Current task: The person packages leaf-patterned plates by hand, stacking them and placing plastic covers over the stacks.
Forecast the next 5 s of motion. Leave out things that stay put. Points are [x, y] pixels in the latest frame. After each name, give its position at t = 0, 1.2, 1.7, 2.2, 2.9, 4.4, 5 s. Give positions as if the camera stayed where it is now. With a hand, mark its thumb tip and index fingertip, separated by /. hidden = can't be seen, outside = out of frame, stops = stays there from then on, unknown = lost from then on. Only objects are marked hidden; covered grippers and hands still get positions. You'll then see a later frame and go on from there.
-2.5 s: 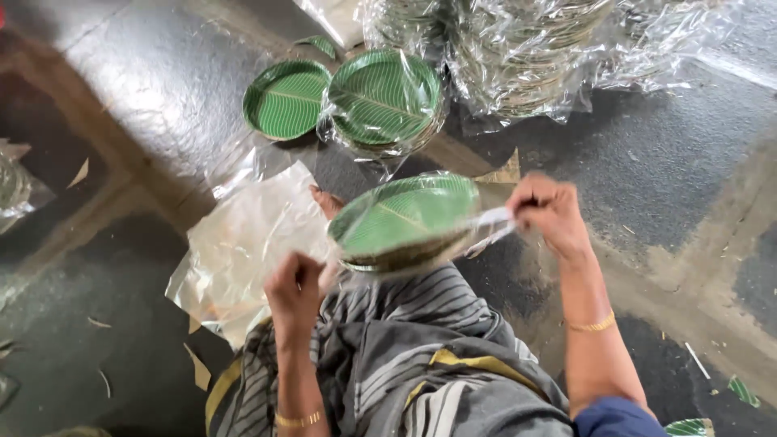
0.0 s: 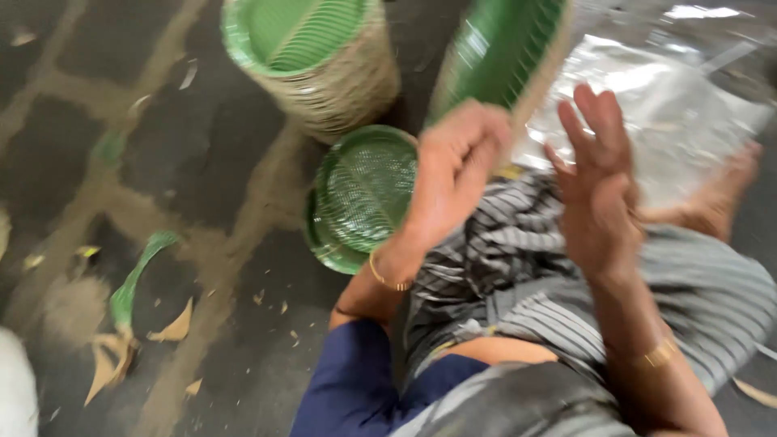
stack of green leaf-patterned plates: [500, 67] [545, 152] [555, 158] [529, 210] [532, 182] [592, 189] [593, 197]
green leaf-patterned plate: [370, 188] [370, 188] [370, 188] [358, 187] [425, 152] hidden hidden
small bunch of green leaf-patterned plates: [295, 24] [295, 24] hidden hidden hidden [265, 41] [333, 30]
left hand: [487, 132]/[498, 128] [547, 215]/[567, 200] [567, 196]/[574, 165] [394, 236]/[396, 210] [429, 235]/[438, 212] [302, 52]/[288, 44] [379, 97]/[373, 78]
right hand: [612, 192]/[602, 112] [634, 178]/[612, 119] unknown

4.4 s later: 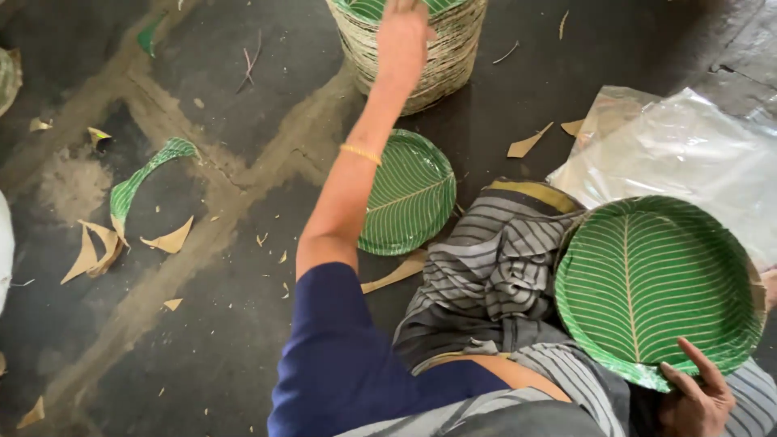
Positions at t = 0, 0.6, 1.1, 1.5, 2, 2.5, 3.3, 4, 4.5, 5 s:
stack of green leaf-patterned plates: [658, 291] [650, 296] [645, 292] [641, 305] [644, 303] [691, 327] [681, 326] [675, 324] [676, 328] [690, 335]
small bunch of green leaf-patterned plates: [401, 6] [541, 52] [633, 294] [640, 307] hidden hidden hidden hidden hidden hidden
small bunch of green leaf-patterned plates: hidden [376, 22] [405, 18] [406, 28] [685, 313] [755, 353] hidden hidden hidden hidden
left hand: [430, 31]/[420, 18] [525, 132]/[534, 111] [422, 23]/[430, 16] [413, 31]/[422, 26] [611, 392]/[621, 382] [616, 419]/[619, 405] [642, 367]/[668, 354] [635, 356]/[668, 348] [642, 363]/[669, 334] [542, 238]/[567, 217]
right hand: [663, 370]/[683, 344] [663, 378]/[675, 351] [692, 384]/[683, 371] [666, 383]/[668, 387] [654, 375]/[650, 377] outside/[739, 417] [680, 377]/[691, 356] [620, 380]/[671, 361] [636, 386]/[678, 361] [668, 385]/[675, 379]

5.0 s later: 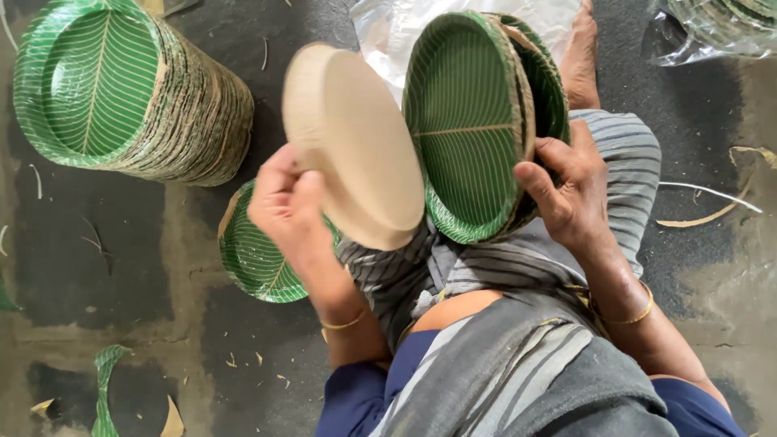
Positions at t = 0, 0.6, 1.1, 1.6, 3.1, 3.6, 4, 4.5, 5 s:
stack of green leaf-patterned plates: [480, 127] [478, 125] [478, 125] [476, 122] [468, 129] [482, 123] [459, 122] [501, 115] [668, 160]
left hand: [313, 172]/[309, 142] [490, 197]/[486, 157] [457, 190]/[462, 152] [475, 191]/[455, 148] [460, 195]/[451, 143] [427, 171]/[373, 98] [443, 190]/[451, 148] [449, 172]/[442, 124] [522, 153]/[580, 124]
right hand: [514, 173]/[527, 160] [503, 166]/[505, 144] [489, 193]/[502, 150] [497, 174]/[500, 145] [489, 186]/[500, 157] [523, 192]/[577, 98] [487, 231]/[514, 111] [572, 158]/[612, 88] outside/[765, 150]

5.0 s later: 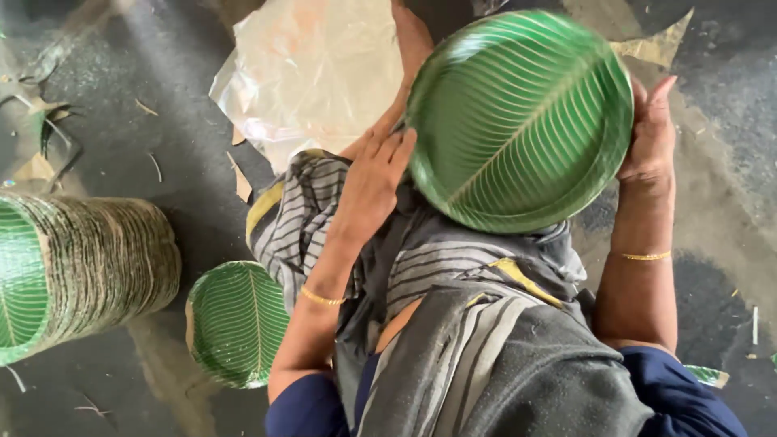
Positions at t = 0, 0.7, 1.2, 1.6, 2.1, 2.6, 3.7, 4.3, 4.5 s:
stack of green leaf-patterned plates: [520, 121] [498, 135] [511, 137] [492, 150] [486, 149] [485, 151] [508, 161] stops
clear plastic bag: [322, 73] [322, 73] [322, 73] [336, 71] [330, 75] [312, 75] [376, 152] [425, 138] [412, 149]
left hand: [391, 177]/[416, 136] [425, 148]/[423, 140] [423, 134]/[435, 142] [381, 134]/[372, 122] [367, 145]/[358, 132] [317, 89]/[322, 100] [454, 164]/[445, 157] [380, 164]/[374, 162] [424, 162]/[418, 161]
right hand: [659, 74]/[607, 65] [553, 147]/[563, 118] [445, 164]/[472, 91] [439, 164]/[463, 94] [432, 159]/[457, 92] [427, 159]/[453, 91] [466, 143]/[467, 139] [488, 150]/[484, 153] [468, 159]/[473, 164]

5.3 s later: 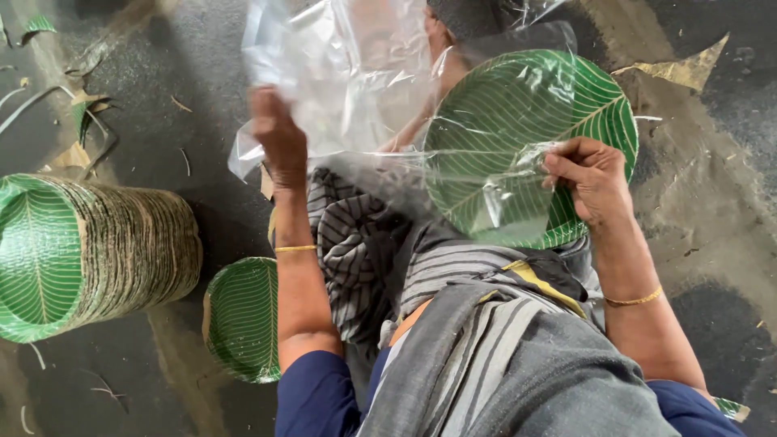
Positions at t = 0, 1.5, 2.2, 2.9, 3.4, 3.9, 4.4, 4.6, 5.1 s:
stack of green leaf-patterned plates: [532, 151] [532, 151] [532, 151] [532, 151] [532, 151] [532, 151] [531, 151] [544, 92] [532, 98]
clear plastic bag: [413, 115] [425, 158] [477, 100] [519, 12] [535, 30] [532, 54] [528, 104] [555, 83] [529, 89]
left hand: [284, 97]/[280, 93] [404, 149]/[419, 123] [375, 146]/[376, 155] [405, 71]/[412, 43] [416, 100]/[423, 108] [440, 120]/[427, 126] [443, 198]/[438, 204] [422, 97]/[413, 114] [417, 211]/[420, 210]
right hand: [548, 157]/[554, 153] [491, 151]/[491, 140] [587, 70]/[570, 77] [608, 54]/[608, 26] [617, 92]/[613, 78] [637, 94]/[628, 68] [649, 149]/[647, 140] [709, 88]/[727, 89] [596, 157]/[607, 130]

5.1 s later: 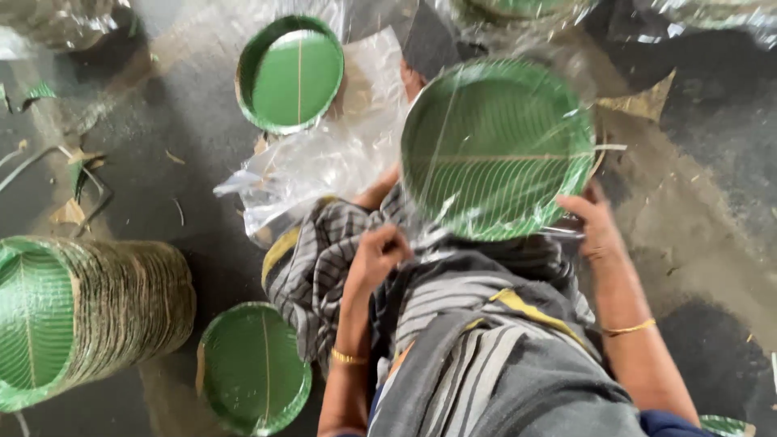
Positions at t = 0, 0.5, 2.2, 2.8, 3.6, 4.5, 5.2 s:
stack of green leaf-patterned plates: [498, 149] [504, 4] hidden hidden hidden hidden hidden
clear plastic bag: [498, 143] [503, 13] hidden hidden hidden hidden hidden
small bunch of green leaf-patterned plates: [24, 323] [24, 323] hidden [37, 346] [51, 337] [278, 226] [305, 294]
left hand: [403, 253]/[406, 252] [409, 283]/[401, 286] [318, 309]/[319, 308] [124, 303]/[130, 302] [128, 323]/[126, 317] [394, 210]/[390, 195] [363, 276]/[364, 260]
right hand: [562, 200]/[568, 176] [568, 41]/[580, 28] unknown

